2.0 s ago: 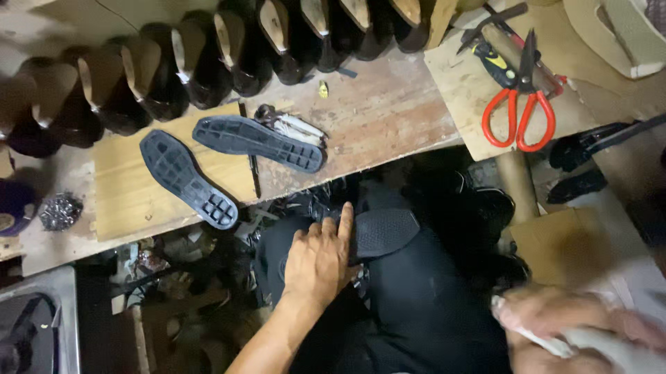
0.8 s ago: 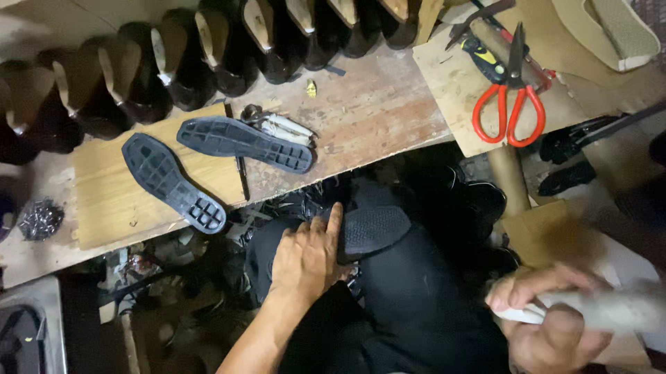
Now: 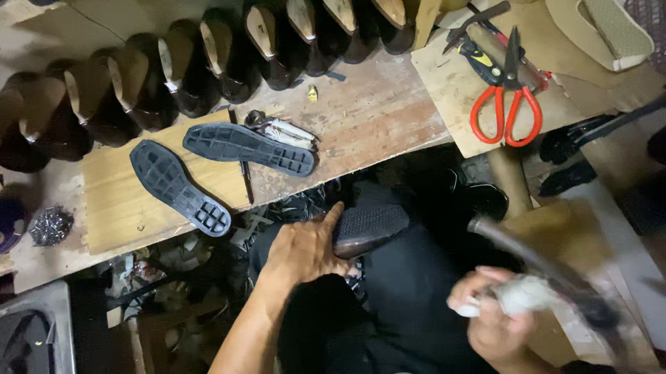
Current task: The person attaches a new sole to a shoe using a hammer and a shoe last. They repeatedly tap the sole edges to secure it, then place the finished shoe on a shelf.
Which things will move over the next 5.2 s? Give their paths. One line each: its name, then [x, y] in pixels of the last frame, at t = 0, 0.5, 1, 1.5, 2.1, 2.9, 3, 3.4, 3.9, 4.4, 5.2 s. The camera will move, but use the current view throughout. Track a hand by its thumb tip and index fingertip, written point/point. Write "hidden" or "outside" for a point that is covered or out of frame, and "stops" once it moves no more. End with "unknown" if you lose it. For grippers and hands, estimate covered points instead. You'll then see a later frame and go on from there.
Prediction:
hammer with white wrapped handle: [531, 293] [456, 220] [403, 109] [403, 122] stops
dark brown shoe with black sole on a last: [339, 238] [337, 235] [370, 287] [381, 328] [381, 343] [382, 344] [382, 344] [381, 343] [380, 342] [377, 341] [384, 343]
left hand: [350, 274]/[338, 200] [348, 274]/[335, 199] [390, 326]/[351, 253] [341, 292]/[334, 255] [353, 300]/[347, 273] [351, 299]/[345, 274] [351, 300]/[344, 275] [349, 299]/[344, 275] [350, 300]/[345, 275] [348, 299]/[343, 275] [353, 301]/[349, 276]
right hand: [474, 286]/[472, 264] [444, 247]/[445, 244] [414, 129]/[414, 105] [389, 283]/[373, 271] [381, 299]/[377, 287] [374, 286]/[373, 286] [366, 280]/[374, 286] [377, 299]/[366, 282] [381, 300]/[369, 287] [374, 299]/[364, 289] [384, 297]/[376, 286]

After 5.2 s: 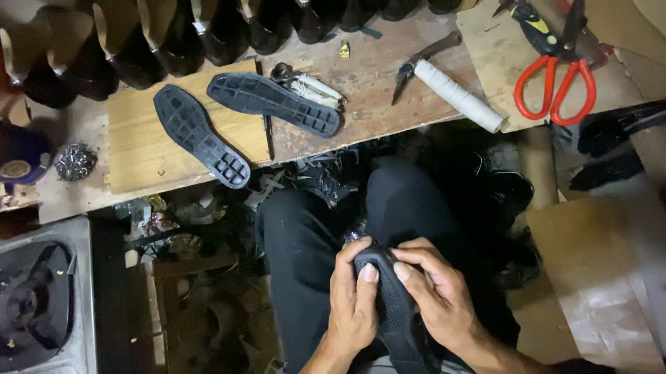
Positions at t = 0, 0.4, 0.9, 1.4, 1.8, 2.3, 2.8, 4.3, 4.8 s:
dark brown shoe with black sole on a last: [395, 313] [395, 312] [398, 312] [400, 310] [402, 312] [397, 309] [397, 309] [393, 307] [395, 299]
left hand: [368, 268]/[366, 244] [368, 266]/[366, 242] [372, 265]/[368, 241] [374, 262]/[373, 237] [376, 264]/[376, 239] [373, 261]/[373, 237] [372, 260]/[373, 237] [361, 257]/[366, 237] [350, 233]/[370, 227]
right hand: [400, 268]/[393, 256] [397, 260]/[389, 256] [390, 248]/[393, 255] [400, 247]/[385, 245] [404, 250]/[387, 247] [402, 247]/[386, 243] [403, 255]/[387, 241] [384, 239]/[388, 245] [401, 254]/[391, 248]

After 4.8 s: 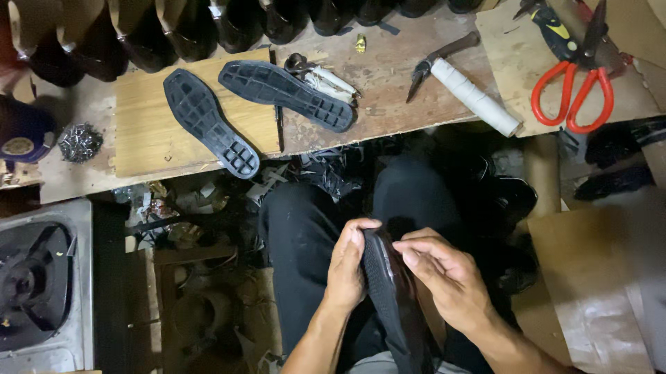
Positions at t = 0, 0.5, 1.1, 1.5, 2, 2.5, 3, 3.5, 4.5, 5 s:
dark brown shoe with black sole on a last: [400, 301] [399, 305] [414, 318] [413, 316] [415, 316] [407, 309] [381, 307] [394, 302] [381, 294] [378, 301]
left hand: [357, 232]/[377, 228] [364, 241]/[382, 233] [388, 251]/[395, 235] [388, 251]/[394, 236] [390, 250]/[395, 235] [372, 237]/[384, 225] [379, 230]/[401, 232] [403, 234]/[413, 229] [377, 223]/[373, 208] [378, 235]/[363, 219]
right hand: [408, 257]/[398, 249] [418, 271]/[414, 256] [436, 285]/[433, 266] [441, 272]/[438, 270] [448, 261]/[444, 273] [443, 276]/[451, 267] [458, 252]/[444, 234] [435, 253]/[423, 230] [407, 270]/[401, 246] [400, 276]/[393, 253]

